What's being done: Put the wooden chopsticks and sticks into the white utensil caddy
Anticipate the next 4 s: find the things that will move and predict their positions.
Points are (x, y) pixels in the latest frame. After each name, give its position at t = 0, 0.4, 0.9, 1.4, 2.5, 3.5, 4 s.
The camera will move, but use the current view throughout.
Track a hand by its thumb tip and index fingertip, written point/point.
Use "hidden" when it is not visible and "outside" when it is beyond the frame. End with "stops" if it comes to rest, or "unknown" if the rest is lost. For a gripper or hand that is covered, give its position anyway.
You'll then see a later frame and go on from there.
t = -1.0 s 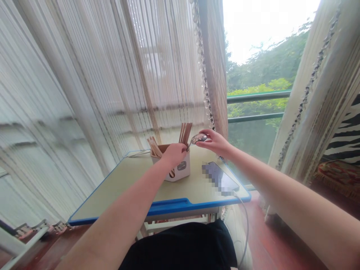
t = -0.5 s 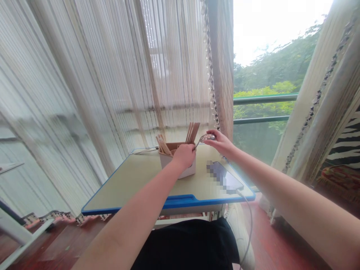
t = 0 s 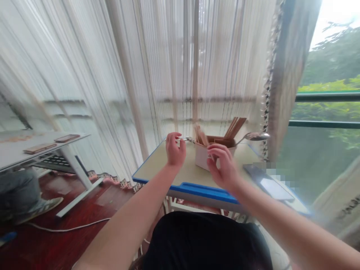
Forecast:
metal ladle spoon: (185, 139) (185, 139) (185, 139) (185, 139) (183, 138) (181, 135) (178, 132)
left hand: (181, 140)/(181, 137) (163, 155)/(160, 152) (168, 145)/(165, 141) (168, 142)/(167, 138) (173, 144)/(171, 143) (172, 142)/(170, 143) (168, 142)/(168, 143)
right hand: (210, 161)/(208, 151) (172, 164)/(171, 157) (173, 143)/(174, 137) (174, 143)/(175, 139) (175, 142)/(178, 140) (184, 133)/(181, 136) (179, 132)/(176, 132)

